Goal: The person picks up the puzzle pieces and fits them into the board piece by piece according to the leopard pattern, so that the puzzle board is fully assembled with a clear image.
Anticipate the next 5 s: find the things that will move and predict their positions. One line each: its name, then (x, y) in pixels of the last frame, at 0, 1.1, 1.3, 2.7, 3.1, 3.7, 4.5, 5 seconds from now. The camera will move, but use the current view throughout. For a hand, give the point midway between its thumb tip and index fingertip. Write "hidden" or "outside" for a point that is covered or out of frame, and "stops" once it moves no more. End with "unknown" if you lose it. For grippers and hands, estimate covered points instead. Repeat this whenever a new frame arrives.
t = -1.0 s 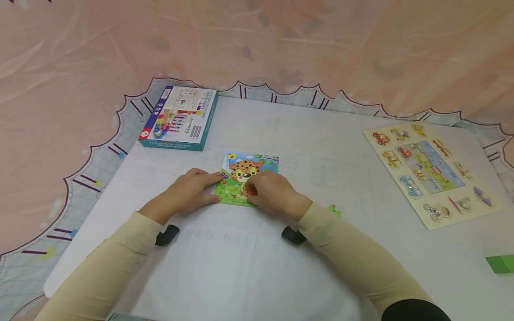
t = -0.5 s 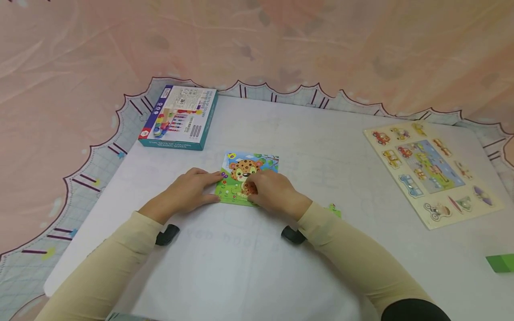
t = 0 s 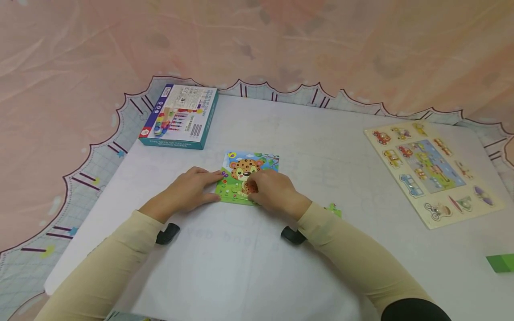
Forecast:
green corner puzzle piece: (333, 210) hidden hidden (333, 214) (332, 212) (330, 212) (327, 207) (325, 203)
right hand: (244, 192) (259, 188) (273, 189) (328, 210) (326, 210) (325, 210) (326, 207) (324, 204)

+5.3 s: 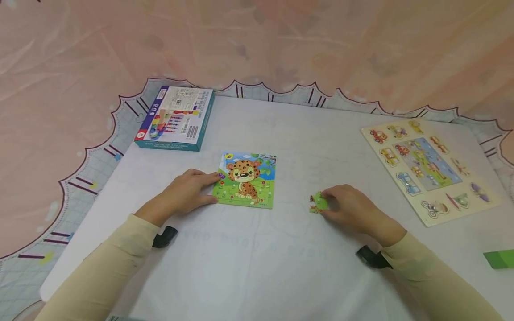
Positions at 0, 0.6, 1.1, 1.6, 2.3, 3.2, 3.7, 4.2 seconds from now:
green corner puzzle piece: (319, 203) (294, 199) (277, 195) (269, 194) (263, 193) stops
right hand: (318, 204) (294, 200) (276, 196) (267, 195) (261, 193) stops

